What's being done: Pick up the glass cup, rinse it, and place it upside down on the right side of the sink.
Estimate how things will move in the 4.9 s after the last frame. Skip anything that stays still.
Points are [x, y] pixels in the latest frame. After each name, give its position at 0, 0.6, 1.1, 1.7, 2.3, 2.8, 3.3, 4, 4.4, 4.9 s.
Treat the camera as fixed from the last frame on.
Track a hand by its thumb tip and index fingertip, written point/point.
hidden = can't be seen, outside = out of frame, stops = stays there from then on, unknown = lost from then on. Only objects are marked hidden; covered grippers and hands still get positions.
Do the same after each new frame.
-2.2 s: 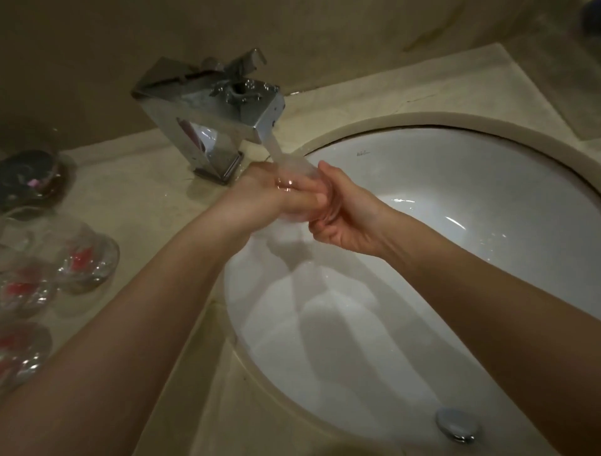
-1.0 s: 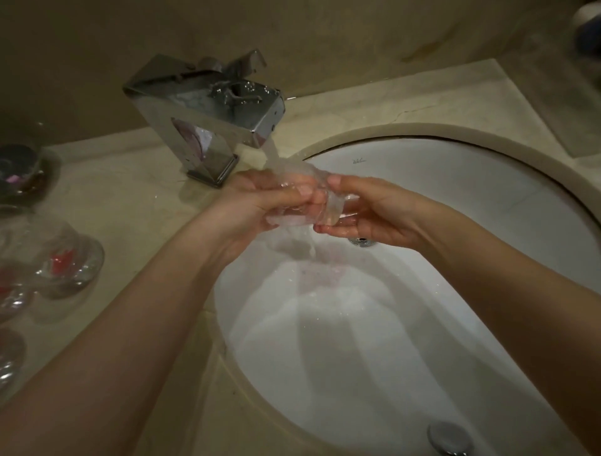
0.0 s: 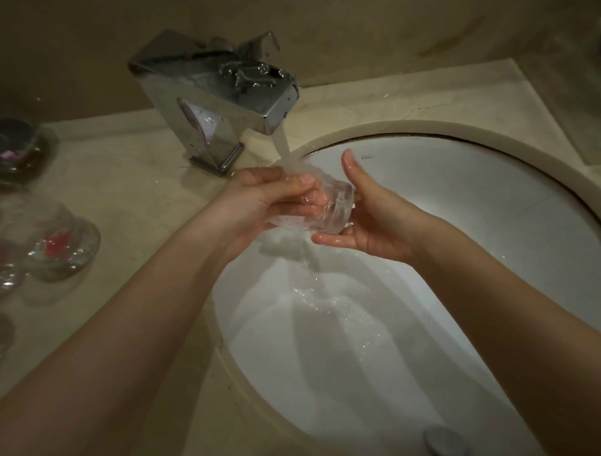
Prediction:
clear glass cup: [315, 200] [302, 192] [306, 204] [306, 200] [305, 202] [298, 198] [297, 221] [289, 231] [351, 335] hidden
chrome faucet handle: [256, 48] [256, 48] [256, 48] [256, 48] [256, 48] [256, 48] [250, 44] [245, 52] stops
left hand: [313, 184]/[320, 188] [316, 172]/[290, 166] [280, 166]/[291, 178] [286, 154]/[294, 169] [286, 164]/[305, 177] [301, 172]/[307, 176] [303, 186]/[294, 198] [287, 186]/[296, 211] [330, 234]/[361, 298] outside
right hand: [331, 161]/[303, 196] [323, 175]/[320, 201] [324, 174]/[308, 199] [316, 158]/[281, 189] [305, 163]/[288, 199] [328, 110]/[323, 128] [225, 65]/[273, 29] [256, 136]/[296, 97] [321, 261]/[323, 279] outside/[600, 287]

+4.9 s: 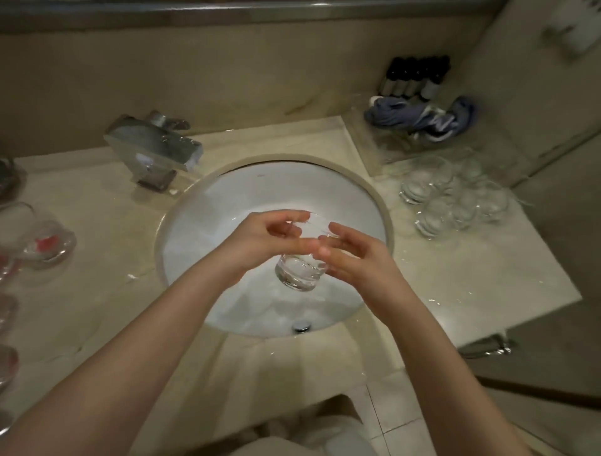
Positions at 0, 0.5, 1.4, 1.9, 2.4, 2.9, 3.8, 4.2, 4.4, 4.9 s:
clear glass cup: [303, 256] [496, 260] [573, 229] [574, 229] [582, 220] hidden hidden hidden hidden hidden
clear glass cup: outside outside outside outside outside outside outside outside outside [125, 307]
left hand: [323, 251]/[313, 217] [459, 289]/[464, 233] [532, 258]/[523, 212] [538, 256]/[521, 209] [449, 262]/[435, 220] [94, 352]/[94, 293] outside outside outside [131, 335]/[101, 281]
right hand: [311, 257]/[327, 228] [461, 291]/[470, 242] [537, 256]/[541, 217] [543, 258]/[537, 216] [479, 252]/[448, 200] [158, 319]/[108, 261] outside outside outside [115, 329]/[115, 287]

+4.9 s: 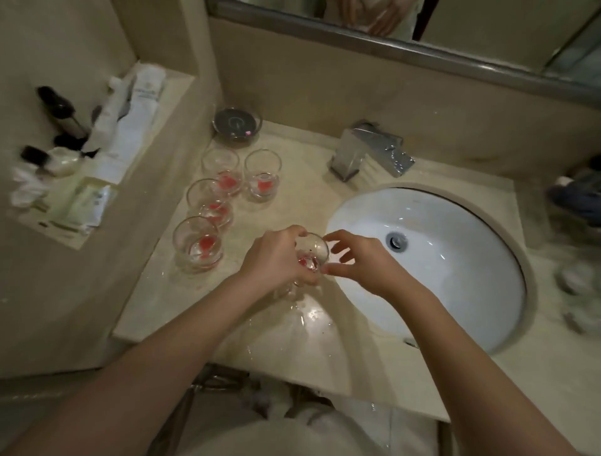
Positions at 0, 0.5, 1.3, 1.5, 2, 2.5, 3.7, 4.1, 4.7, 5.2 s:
clear glass cup: [308, 256] [371, 209] [387, 200] [388, 201] [397, 200] [403, 203] [392, 205] [394, 207] stops
left hand: [322, 278]/[307, 230] [394, 224]/[364, 193] [395, 214]/[380, 186] [396, 211]/[375, 188] [404, 208]/[386, 188] [404, 202]/[405, 203] [403, 202]/[393, 193] [403, 199]/[396, 193] [401, 204]/[398, 202] [406, 203]/[412, 204]
right hand: [319, 268]/[320, 239] [416, 163]/[414, 176] [392, 136]/[389, 132] [393, 135]/[392, 132] [409, 191]/[384, 214] [406, 210]/[401, 200] [402, 199]/[392, 200] [401, 200]/[394, 199] [401, 199]/[391, 209] [401, 202]/[393, 208]

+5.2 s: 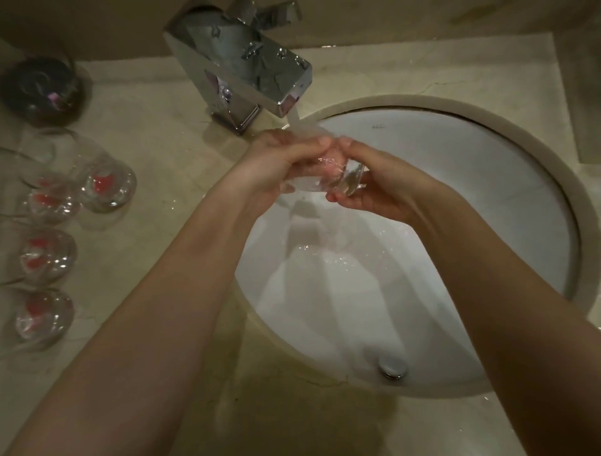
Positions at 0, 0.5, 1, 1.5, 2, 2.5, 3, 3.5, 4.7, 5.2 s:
clear glass cup: [324, 165] [326, 165] [321, 163] [315, 171] [314, 167] [310, 166] [306, 170] [314, 175] [292, 193] [315, 268]
left hand: [338, 149]/[345, 150] [333, 153]/[335, 149] [338, 141]/[307, 132] [305, 130]/[295, 130] [307, 137]/[293, 129] [301, 136]/[291, 131] [304, 139]/[287, 131] [322, 161]/[299, 152] [315, 183]/[273, 158] [318, 224]/[331, 259]
right hand: [334, 144]/[326, 157] [334, 162]/[333, 144] [340, 139]/[314, 164] [318, 131]/[298, 162] [327, 131]/[293, 159] [306, 135]/[286, 160] [303, 139]/[288, 161] [330, 143]/[303, 170] [295, 68]/[304, 48] [306, 226]/[318, 257]

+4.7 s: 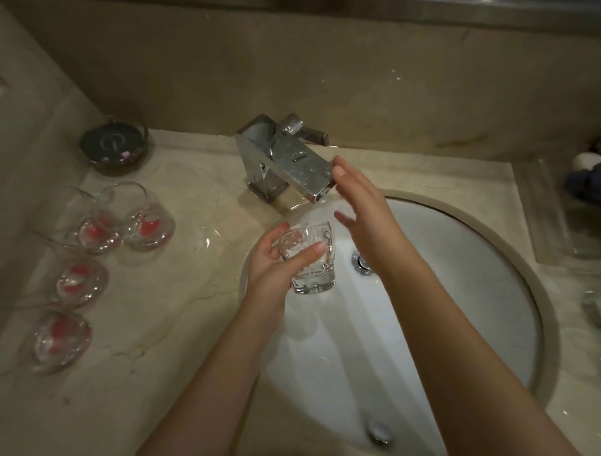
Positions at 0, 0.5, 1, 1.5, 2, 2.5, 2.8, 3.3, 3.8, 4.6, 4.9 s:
clear glass cup: [308, 258] [320, 321] [373, 373] outside outside outside outside outside stops
clear glass cup: [47, 338] [47, 338] [47, 338] [47, 338] [47, 338] [47, 338] [47, 338] [47, 338] [47, 338] [47, 338] [59, 325]
left hand: [331, 254]/[295, 227] [329, 287]/[334, 319] [404, 436]/[385, 348] outside outside outside outside outside [292, 428]/[319, 335] outside [10, 396]/[8, 319]
right hand: [328, 172]/[333, 156] [318, 288]/[322, 315] [397, 411]/[406, 363] outside outside outside outside outside [367, 437]/[368, 339] outside [23, 376]/[16, 302]

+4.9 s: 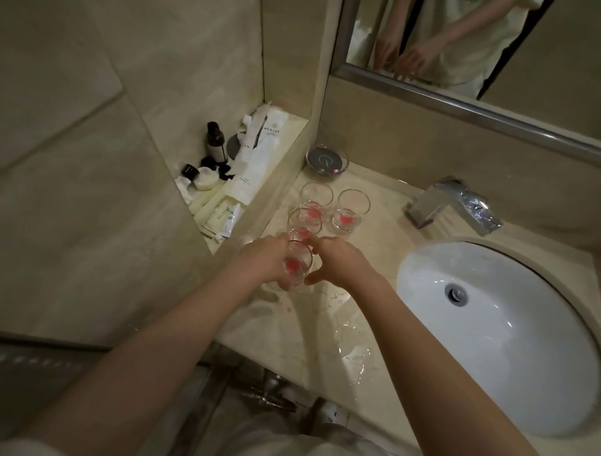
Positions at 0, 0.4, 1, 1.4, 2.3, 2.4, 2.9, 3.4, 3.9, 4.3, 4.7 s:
clear glass cup: [295, 261] [305, 269] [419, 273] [441, 270] [455, 258] [456, 257] [453, 255] [458, 253] [465, 256] [471, 260] [474, 257]
left hand: [291, 289]/[284, 247] [317, 292]/[305, 247] [430, 298]/[418, 252] [463, 289]/[441, 250] [482, 271]/[454, 242] [487, 270]/[455, 241] [478, 266]/[451, 239] [483, 256]/[452, 237] [471, 253]/[469, 255] [485, 254]/[487, 254] [487, 257]/[490, 255]
right hand: [305, 280]/[300, 239] [314, 285]/[313, 250] [435, 288]/[439, 260] [480, 280]/[479, 267] [480, 200]/[476, 196] [481, 200]/[476, 195] [479, 196]/[475, 193] [486, 236]/[463, 249] [482, 256]/[475, 253] [493, 245]/[466, 254] [499, 244]/[472, 251]

